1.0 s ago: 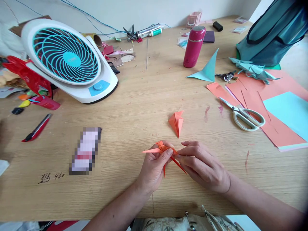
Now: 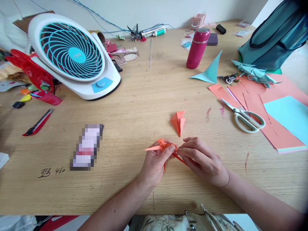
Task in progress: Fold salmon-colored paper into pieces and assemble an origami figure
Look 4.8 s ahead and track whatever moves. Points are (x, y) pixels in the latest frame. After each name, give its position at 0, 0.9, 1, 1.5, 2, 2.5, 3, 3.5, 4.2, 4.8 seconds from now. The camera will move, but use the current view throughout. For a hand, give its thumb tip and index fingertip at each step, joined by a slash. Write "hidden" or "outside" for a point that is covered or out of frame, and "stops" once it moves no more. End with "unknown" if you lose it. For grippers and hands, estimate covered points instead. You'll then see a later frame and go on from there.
right hand: (182, 155)/(177, 155) (182, 153)/(178, 154) (183, 153)/(179, 153) (183, 150)/(178, 151) (176, 149)/(175, 148) (177, 145)/(177, 148) (182, 145)/(182, 147) (182, 148)/(183, 150) (183, 149)/(184, 151) (184, 149)/(181, 151)

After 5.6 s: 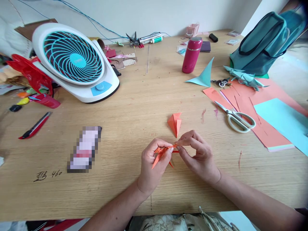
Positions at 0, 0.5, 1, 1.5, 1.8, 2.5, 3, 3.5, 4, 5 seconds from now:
left hand: (171, 148)/(172, 150) (170, 146)/(170, 149) (170, 146)/(170, 148) (173, 147)/(170, 148) (172, 147)/(170, 147) (173, 146)/(169, 146) (173, 147)/(171, 148) (172, 148)/(170, 147) (173, 147)/(169, 151) (172, 148)/(169, 144)

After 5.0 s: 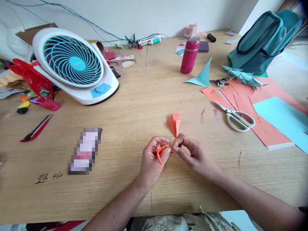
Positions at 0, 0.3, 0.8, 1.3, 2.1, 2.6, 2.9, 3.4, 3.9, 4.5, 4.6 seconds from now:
left hand: (171, 148)/(168, 145) (171, 148)/(170, 144) (170, 147)/(166, 144) (168, 149)/(166, 145) (171, 147)/(170, 149) (171, 147)/(172, 149) (169, 143)/(169, 149) (166, 141)/(169, 144) (171, 145)/(171, 148) (174, 151)/(175, 151) (173, 153)/(175, 151)
right hand: (175, 148)/(175, 152) (174, 146)/(175, 150) (173, 148)/(174, 148) (173, 150)/(175, 151) (173, 149)/(173, 149) (173, 149)/(173, 149) (171, 152)/(171, 147) (172, 147)/(172, 149) (174, 147)/(175, 150) (175, 148)/(177, 152) (175, 149)/(177, 153)

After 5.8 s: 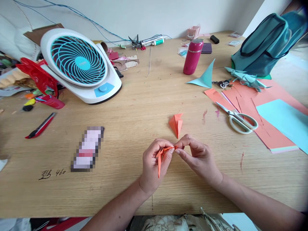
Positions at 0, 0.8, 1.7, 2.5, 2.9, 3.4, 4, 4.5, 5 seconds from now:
salmon origami figure with thin legs: (163, 152) (163, 151) (163, 152) (165, 151) (166, 151) (165, 152) (165, 148) (168, 150) (177, 138)
left hand: (172, 149)/(174, 150) (173, 148)/(173, 149) (172, 148)/(172, 152) (176, 150)/(175, 153) (176, 149)/(176, 153) (176, 149)/(177, 152) (169, 143)/(178, 146) (168, 141)/(179, 142) (170, 144)/(171, 131)
right hand: (176, 150)/(177, 152) (178, 147)/(178, 151) (175, 150)/(176, 151) (179, 151)/(180, 153) (181, 145)/(178, 147) (178, 145)/(176, 146) (176, 144)/(176, 145) (169, 156)/(167, 152) (178, 140)/(179, 141)

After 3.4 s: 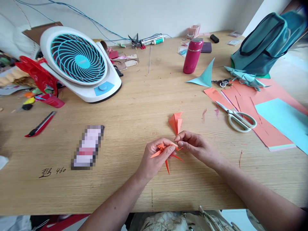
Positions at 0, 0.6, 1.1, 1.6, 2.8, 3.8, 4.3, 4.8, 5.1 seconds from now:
salmon origami figure with thin legs: (165, 150) (165, 146) (168, 148) (176, 136) (174, 139) stops
left hand: (175, 146)/(177, 150) (168, 141)/(177, 144) (167, 139)/(179, 140) (170, 142)/(170, 129) (170, 141)/(173, 139) (166, 142)/(172, 141) (169, 141)/(171, 141) (170, 142)/(174, 139) (170, 143)/(174, 139)
right hand: (178, 143)/(176, 144) (176, 142)/(176, 143) (168, 153)/(167, 150) (178, 138)/(178, 139) (172, 144)/(174, 143) (171, 144)/(173, 148) (169, 145)/(172, 148) (171, 142)/(173, 148) (172, 142)/(173, 148)

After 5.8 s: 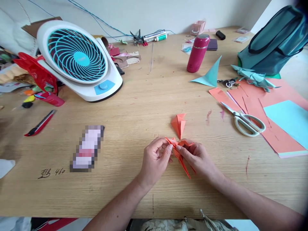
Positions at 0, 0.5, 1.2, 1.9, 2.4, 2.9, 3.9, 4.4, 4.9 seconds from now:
left hand: (173, 146)/(176, 145) (174, 147)/(177, 145) (169, 150)/(173, 149) (169, 148)/(174, 148) (168, 147)/(173, 149) (168, 148)/(174, 149) (167, 148)/(174, 150) (167, 148)/(173, 151) (169, 150)/(173, 153)
right hand: (175, 145)/(180, 156) (176, 145)/(179, 154) (178, 151)/(178, 152) (178, 148)/(181, 152) (176, 151)/(180, 153) (178, 150)/(180, 154) (176, 152)/(179, 155) stops

